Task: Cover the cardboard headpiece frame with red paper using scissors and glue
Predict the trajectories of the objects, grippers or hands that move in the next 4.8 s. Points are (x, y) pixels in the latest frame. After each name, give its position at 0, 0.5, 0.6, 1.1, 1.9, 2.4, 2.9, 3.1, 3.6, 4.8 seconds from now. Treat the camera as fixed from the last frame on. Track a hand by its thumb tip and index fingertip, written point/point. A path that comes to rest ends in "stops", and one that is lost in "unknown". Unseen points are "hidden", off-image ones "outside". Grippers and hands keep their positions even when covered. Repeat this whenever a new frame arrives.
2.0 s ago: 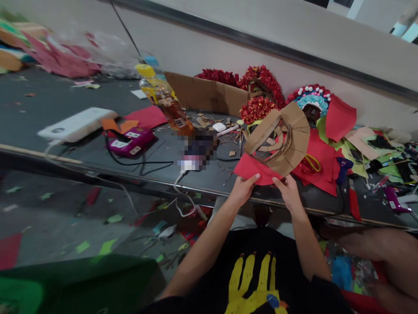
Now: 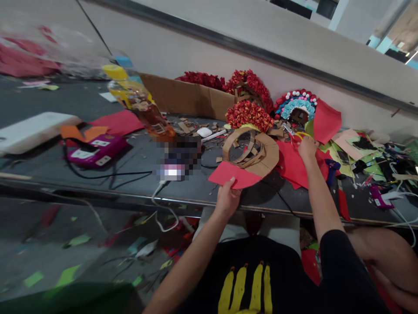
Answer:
cardboard headpiece frame: (248, 157) (245, 154) (244, 156) (243, 156) (254, 164) (254, 158) stops
large notched red paper sheet: (297, 163) (303, 164) (303, 164) (297, 125) (311, 122) (321, 130) (352, 125) (363, 125) (364, 119) (307, 168)
left hand: (234, 177)/(234, 173) (232, 179)/(231, 175) (231, 181)/(230, 177) (228, 182)/(228, 180) (255, 194)/(246, 207) (290, 145)/(287, 148) (287, 149)/(285, 152) (287, 149)/(285, 151) (293, 159)/(288, 164) (282, 203)/(281, 195)
right hand: (300, 144)/(304, 139) (282, 150)/(284, 145) (281, 151)/(284, 145) (300, 115)/(304, 116) (320, 106)/(322, 106) (328, 119)/(331, 117) (366, 121)/(364, 123) (379, 123)/(380, 122) (386, 120)/(389, 119) (323, 148)/(325, 152)

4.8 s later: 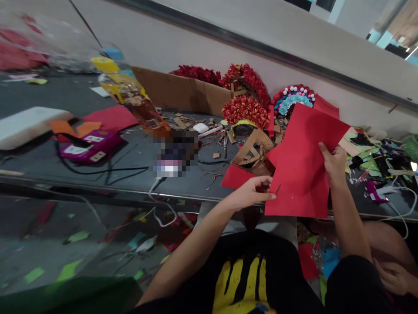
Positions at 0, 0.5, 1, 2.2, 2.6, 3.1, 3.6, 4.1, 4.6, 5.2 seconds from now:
cardboard headpiece frame: (252, 155) (252, 155) (252, 155) (252, 155) (252, 155) (252, 155) (252, 149) (250, 149) (247, 146) (251, 146)
large notched red paper sheet: (304, 163) (264, 198) (229, 213) (250, 209) (250, 211) (242, 209) (240, 208) (240, 209) (241, 199) (251, 197)
left hand: (278, 197)/(277, 189) (232, 195)/(233, 190) (196, 184)/(203, 184) (260, 194)/(259, 180) (259, 194)/(259, 180) (244, 174)/(230, 158) (245, 174)/(237, 161) (247, 172)/(237, 161) (237, 172)/(230, 156) (237, 181)/(228, 159)
right hand: (320, 143)/(322, 147) (296, 192)/(297, 186) (279, 197)/(278, 190) (283, 180)/(282, 175) (265, 183)/(260, 173) (252, 184)/(257, 171) (250, 185)/(250, 172) (249, 184)/(249, 171) (280, 184)/(284, 173) (287, 183)/(289, 177)

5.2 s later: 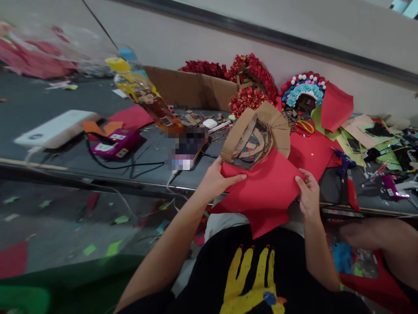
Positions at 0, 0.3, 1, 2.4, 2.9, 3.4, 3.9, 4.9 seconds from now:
cardboard headpiece frame: (256, 137) (255, 139) (253, 138) (250, 150) (253, 149) (252, 144) stops
large notched red paper sheet: (260, 190) (260, 190) (262, 188) (305, 168) (297, 170) (290, 171) (289, 175) (269, 192)
left hand: (246, 174)/(236, 153) (245, 174)/(236, 154) (245, 169)/(235, 152) (231, 163)/(230, 153) (239, 165)/(235, 154) (249, 174)/(239, 164) (255, 168)/(249, 166) (229, 165)/(242, 168)
right hand: (296, 176)/(298, 171) (295, 178)/(297, 171) (289, 176)/(287, 173) (328, 145)/(330, 149) (319, 149)/(323, 155) (310, 148)/(314, 155) (309, 149)/(315, 153) (296, 170)/(297, 164)

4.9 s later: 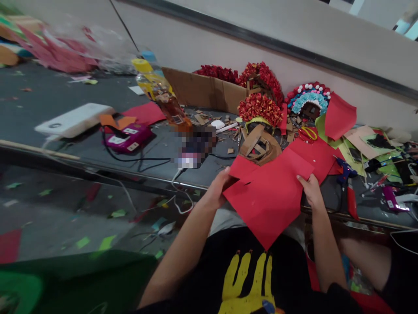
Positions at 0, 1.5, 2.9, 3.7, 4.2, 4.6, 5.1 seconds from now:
cardboard headpiece frame: (258, 149) (265, 139) stops
large notched red paper sheet: (270, 195) (264, 188) (258, 192) (257, 194) (259, 192) stops
blue glue gun: (346, 170) (346, 170) (305, 156) (279, 156) (285, 153) (281, 156) (285, 155)
left hand: (234, 166)/(246, 170) (254, 170)/(234, 159) (259, 170)/(245, 140) (258, 169)/(248, 144) stops
right hand: (297, 175)/(298, 169) (304, 177)/(304, 173) (301, 165)/(302, 169) (279, 161)/(281, 169) (285, 158)/(287, 167) stops

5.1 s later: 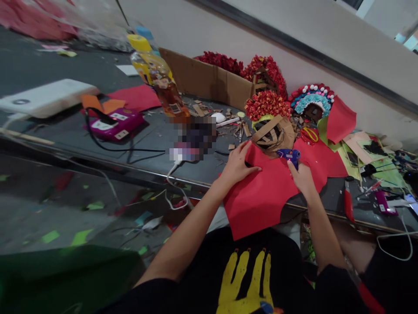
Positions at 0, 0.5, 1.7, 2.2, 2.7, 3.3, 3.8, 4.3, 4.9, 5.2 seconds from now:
large notched red paper sheet: (259, 190) (258, 191) (264, 207) (266, 206) (268, 205) (268, 205) (268, 205) (267, 202) (264, 182) (263, 182)
blue glue gun: (291, 156) (287, 160) (294, 164) (305, 161) (301, 148) (307, 152) (306, 156) (319, 155) stops
left hand: (260, 168)/(251, 141) (260, 168)/(251, 142) (266, 188)/(266, 180) (263, 186)/(260, 179) (263, 186)/(261, 181) (262, 186)/(262, 180) (262, 186)/(261, 181) (261, 174)/(260, 175) (260, 156)/(260, 156) (257, 154)/(259, 155)
right hand: (288, 162)/(288, 168) (287, 165)/(288, 170) (293, 170)/(295, 175) (301, 165)/(300, 171) (296, 153)/(296, 160) (302, 156)/(301, 164) (299, 161)/(300, 169) (311, 157)/(317, 157) (294, 152)/(295, 146) (292, 149)/(292, 142)

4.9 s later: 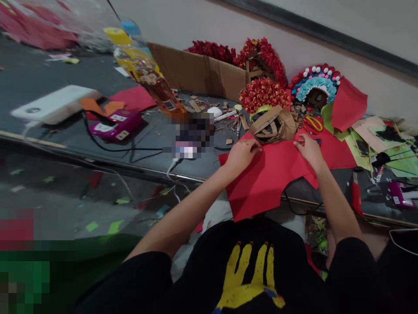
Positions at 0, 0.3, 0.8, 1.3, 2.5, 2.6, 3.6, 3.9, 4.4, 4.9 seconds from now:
cardboard headpiece frame: (271, 127) (271, 127) (271, 127) (271, 127) (271, 127) (271, 127) (271, 127) (260, 124) stops
left hand: (258, 149)/(259, 149) (256, 148)/(257, 148) (254, 150)/(256, 151) (253, 149)/(254, 150) (273, 170)/(273, 155) (274, 173)/(275, 159) (260, 156)/(244, 133) stops
right hand: (295, 143)/(297, 137) (294, 140)/(293, 132) (294, 136)/(290, 129) (293, 134)/(287, 129) (275, 163)/(275, 149) (275, 163)/(275, 149) (270, 134)/(287, 126) (280, 126)/(293, 120) (277, 125)/(290, 118) (275, 127)/(285, 118)

